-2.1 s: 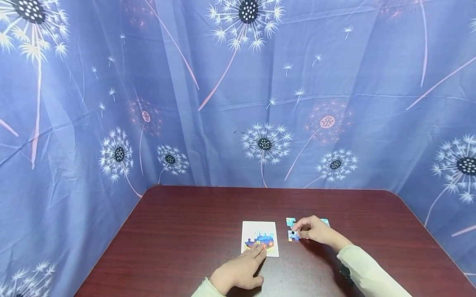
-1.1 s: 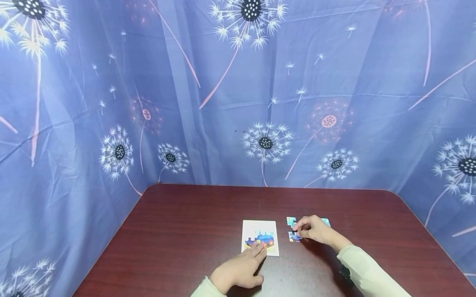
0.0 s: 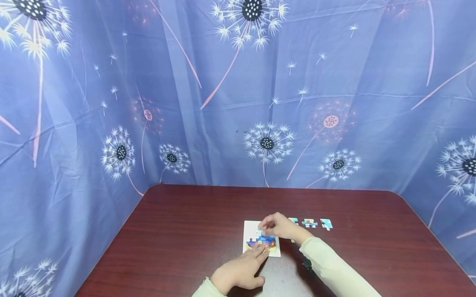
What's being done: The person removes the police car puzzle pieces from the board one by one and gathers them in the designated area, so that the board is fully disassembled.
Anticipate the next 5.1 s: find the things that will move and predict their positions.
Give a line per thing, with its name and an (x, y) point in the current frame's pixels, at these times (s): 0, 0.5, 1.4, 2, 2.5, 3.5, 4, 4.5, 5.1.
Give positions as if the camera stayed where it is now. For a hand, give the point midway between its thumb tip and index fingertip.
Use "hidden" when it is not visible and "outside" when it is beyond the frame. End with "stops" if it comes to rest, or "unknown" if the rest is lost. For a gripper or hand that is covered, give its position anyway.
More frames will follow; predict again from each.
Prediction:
blue and yellow cross-shaped puzzle piece: (262, 238) (262, 238) (262, 237) (265, 236) (275, 230) (308, 234) (314, 237) stops
right hand: (264, 231) (264, 234) (264, 232) (268, 227) (279, 222) (310, 225) (316, 231) (316, 232) (312, 229)

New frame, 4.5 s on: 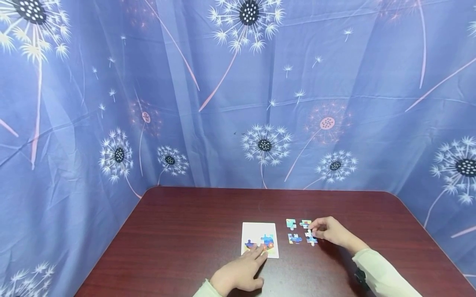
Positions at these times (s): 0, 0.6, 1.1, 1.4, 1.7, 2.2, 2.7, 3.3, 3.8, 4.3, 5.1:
light blue puzzle edge piece: (268, 239) (268, 239) (268, 239) (268, 239) (268, 239) (267, 239) (268, 238) (267, 237) (280, 230) (303, 227) (327, 237)
right hand: (314, 233) (309, 230) (291, 226) (278, 226) (271, 231) (270, 239) (270, 238) (271, 232) (282, 225) (305, 223) (330, 232)

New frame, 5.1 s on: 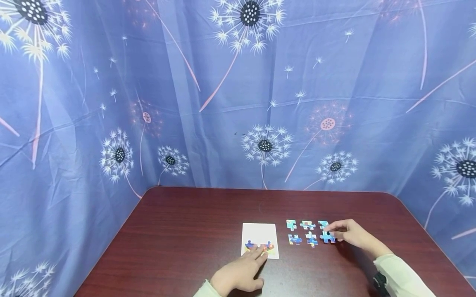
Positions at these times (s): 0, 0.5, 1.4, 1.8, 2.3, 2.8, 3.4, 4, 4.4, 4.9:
right hand: (330, 233) (329, 235) (331, 235) (327, 230) (307, 225) (281, 226) (261, 235) (254, 242) stops

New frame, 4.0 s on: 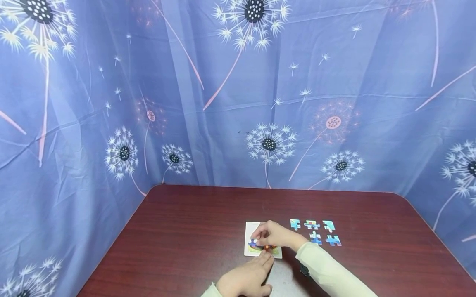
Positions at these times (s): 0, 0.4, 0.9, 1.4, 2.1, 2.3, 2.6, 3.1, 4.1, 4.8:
purple and yellow puzzle corner piece: (254, 246) (254, 246) (254, 245) (254, 243) (276, 234) (285, 236) (296, 242) (300, 254) stops
right hand: (258, 242) (258, 241) (258, 240) (258, 237) (281, 228) (289, 230) (300, 236) (305, 247) (305, 249) (301, 243)

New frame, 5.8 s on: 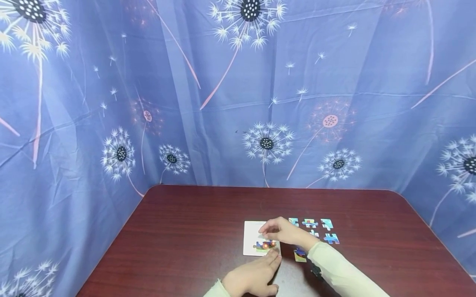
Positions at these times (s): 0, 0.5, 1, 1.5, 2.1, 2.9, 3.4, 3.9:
orange and yellow puzzle edge piece: (262, 247) (262, 247) (262, 247) (262, 247) (262, 244) (284, 234) (306, 240) (318, 251)
right hand: (265, 235) (262, 241) (262, 243) (263, 244) (264, 239) (284, 228) (306, 235) (319, 245)

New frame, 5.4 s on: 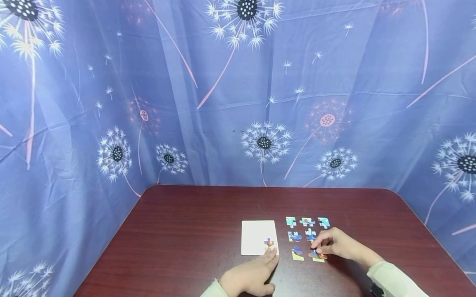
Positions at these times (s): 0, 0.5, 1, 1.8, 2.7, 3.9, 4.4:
red and yellow puzzle corner piece: (269, 244) (269, 244) (269, 244) (270, 245) (270, 244) (284, 237) (313, 239)
left hand: (279, 273) (276, 268) (263, 250) (251, 237) stops
right hand: (317, 249) (308, 243) (291, 237) (271, 241) (273, 245) (287, 233) (315, 233)

